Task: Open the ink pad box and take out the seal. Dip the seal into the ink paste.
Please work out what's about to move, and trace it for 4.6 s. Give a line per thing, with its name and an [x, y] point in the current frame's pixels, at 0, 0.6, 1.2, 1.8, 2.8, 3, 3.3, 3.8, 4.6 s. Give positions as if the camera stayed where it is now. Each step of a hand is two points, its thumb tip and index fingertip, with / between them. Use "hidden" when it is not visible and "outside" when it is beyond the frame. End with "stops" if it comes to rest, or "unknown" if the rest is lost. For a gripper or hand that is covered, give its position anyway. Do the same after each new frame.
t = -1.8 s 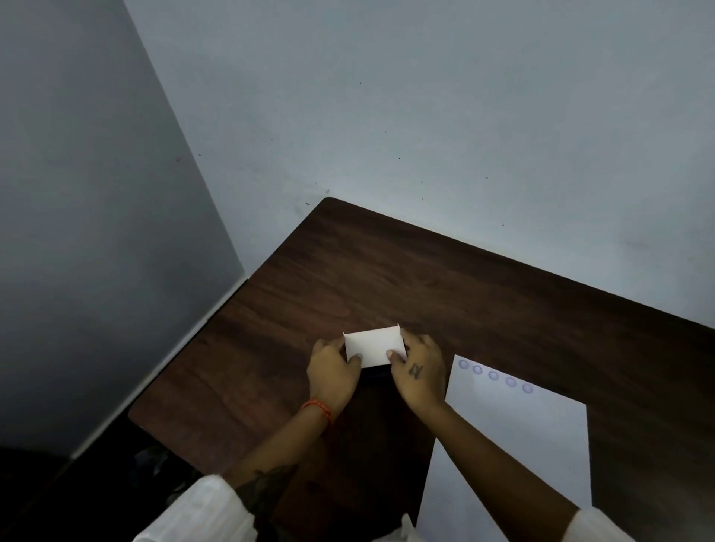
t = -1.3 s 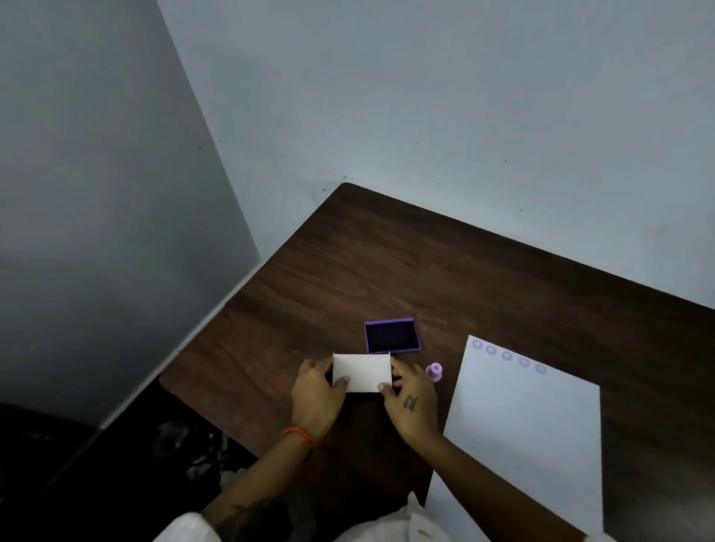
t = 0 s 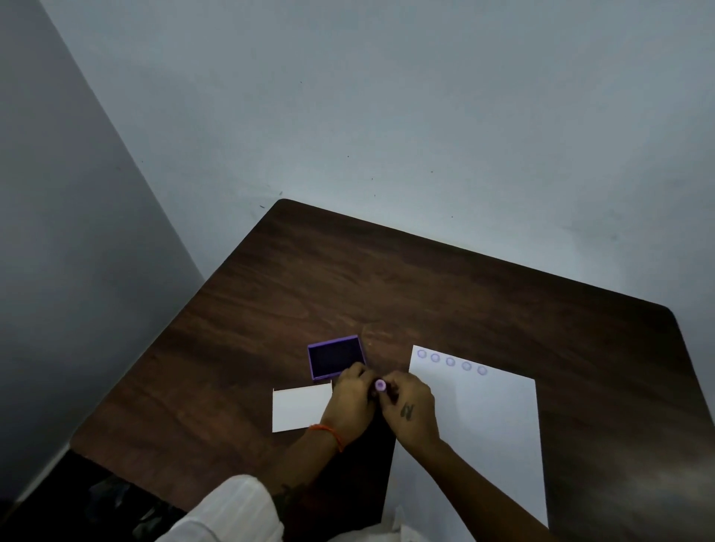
small pink seal stamp: [380, 386] [385, 381] [388, 378] [411, 363] [385, 356] [372, 350] [364, 342] [332, 352] [324, 360]
left hand: [377, 388]/[382, 381] [389, 391]/[382, 375] [391, 390]/[385, 373] [389, 393]/[384, 373] [327, 379]/[314, 337] [327, 381]/[312, 338] [324, 373]/[309, 335] stops
right hand: [374, 383]/[378, 384] [387, 376]/[382, 372] [390, 374]/[385, 369] [413, 370]/[409, 360] [396, 377]/[386, 352] [384, 370]/[372, 345] [374, 357]/[368, 336] [331, 349]/[327, 348] [332, 362]/[322, 357]

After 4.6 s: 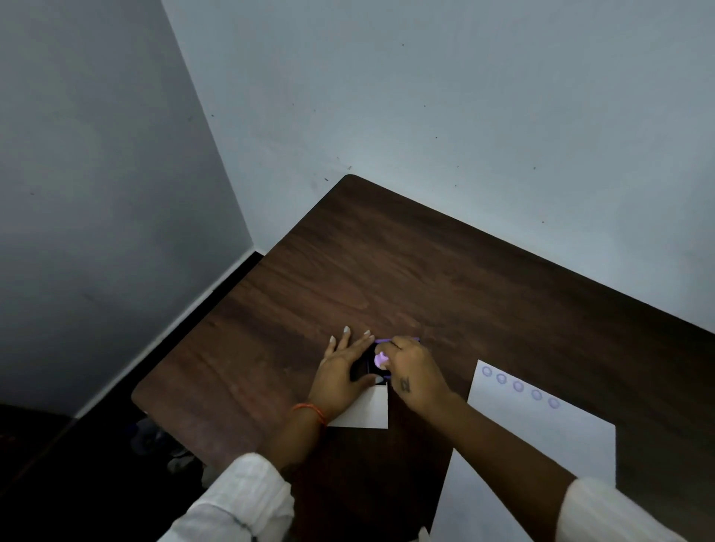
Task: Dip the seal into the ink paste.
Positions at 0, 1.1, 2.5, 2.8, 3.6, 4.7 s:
small pink seal stamp: [382, 360] [394, 363] [398, 362] [398, 363] [406, 364] [387, 361]
right hand: [391, 364]/[380, 355] [393, 361]/[392, 359] [399, 362]/[393, 348] [400, 362]/[391, 348] [407, 361]/[400, 350] [397, 361]/[390, 354]

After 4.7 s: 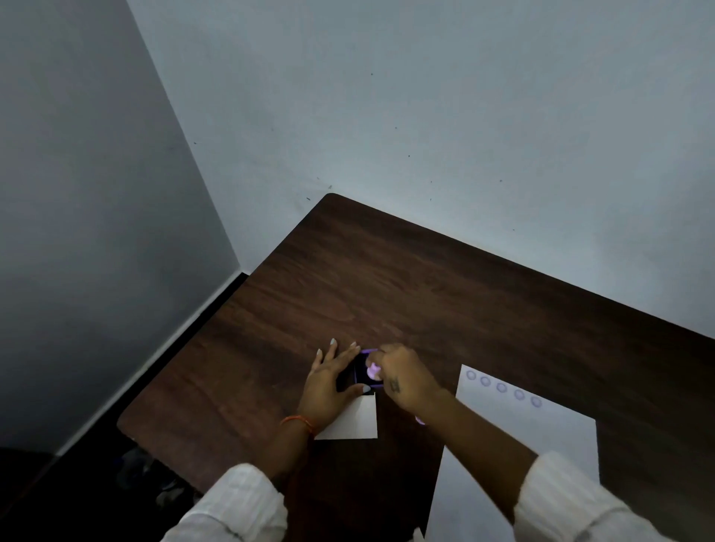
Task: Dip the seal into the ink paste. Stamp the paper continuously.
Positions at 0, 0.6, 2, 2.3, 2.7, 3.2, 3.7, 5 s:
small pink seal stamp: [374, 371] [376, 364] [448, 361] [525, 391] [607, 415] [582, 407] [560, 405] [554, 408]
left hand: [371, 382]/[358, 340] [368, 381]/[358, 339] [375, 383]/[356, 337] [395, 375]/[385, 335] [505, 423]/[487, 363] [524, 434]/[513, 372] stops
right hand: [383, 370]/[377, 363] [379, 357]/[378, 362] [449, 366]/[445, 357] [524, 401]/[507, 386] [609, 422]/[586, 406] [583, 399]/[576, 406] [556, 409]/[555, 398] [548, 414]/[553, 395]

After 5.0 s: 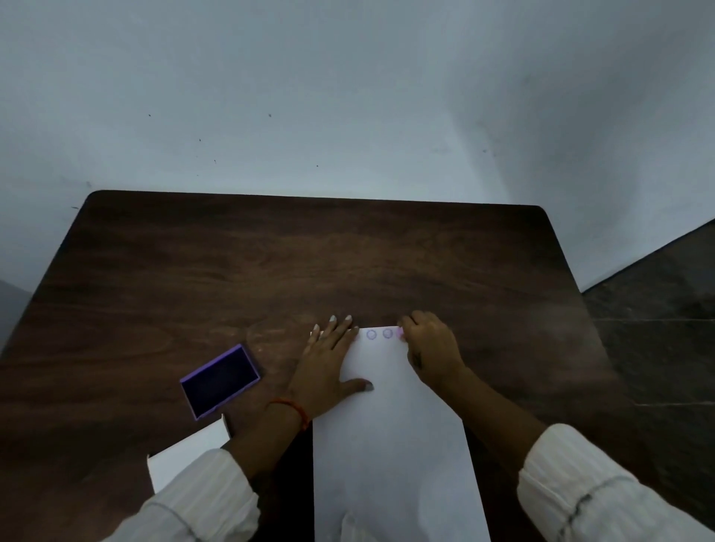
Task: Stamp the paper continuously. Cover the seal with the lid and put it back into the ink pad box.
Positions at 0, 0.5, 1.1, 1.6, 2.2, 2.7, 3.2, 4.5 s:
small pink seal stamp: [402, 333] [425, 326] [404, 411] [396, 415] [307, 423] [304, 429] [301, 432] [289, 400]
round pink seal cap: [279, 412] [279, 412] [279, 412] [282, 408] [290, 429] [286, 439] [288, 438] [280, 408]
left hand: [374, 382]/[356, 320] [362, 366]/[340, 308] [299, 420]/[276, 376] [292, 410]/[287, 394] [303, 428]/[297, 403] [294, 446]/[286, 413] [298, 444]/[291, 429] [262, 438]/[245, 402]
right hand: [398, 341]/[399, 321] [419, 329]/[420, 323] [418, 436]/[395, 404] [401, 438]/[386, 404] [292, 426]/[298, 408] [291, 430]/[296, 417] [300, 423]/[305, 416] [278, 396]/[280, 401]

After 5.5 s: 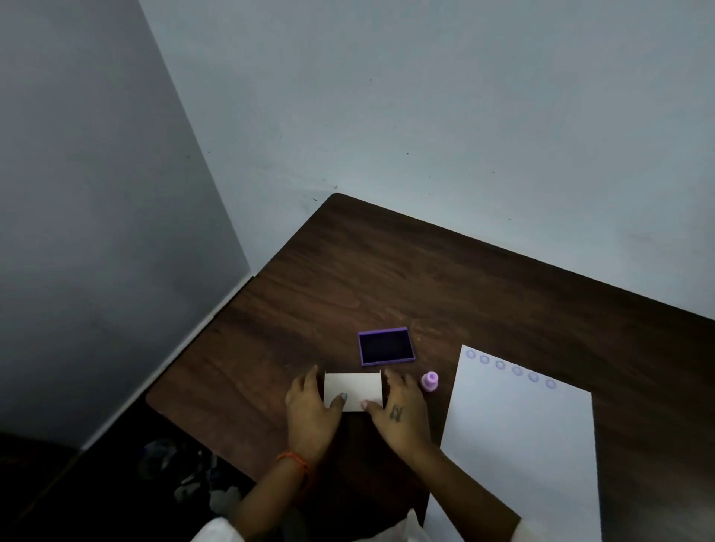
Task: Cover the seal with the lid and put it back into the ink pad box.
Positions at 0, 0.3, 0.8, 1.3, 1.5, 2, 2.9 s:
white rectangular ink pad lid: [353, 391] [355, 393] [382, 348] [388, 352] [387, 353] [388, 354] [386, 348]
left hand: [345, 392]/[317, 365] [347, 393]/[326, 374] [375, 351]/[353, 332] [386, 359]/[363, 338] [383, 359]/[361, 339] [382, 361]/[362, 341] [365, 351]/[358, 339]
right hand: [361, 396]/[382, 364] [363, 401]/[382, 366] [391, 356]/[412, 329] [395, 355]/[415, 330] [397, 357]/[414, 334] [402, 354]/[414, 336] [401, 348]/[413, 332]

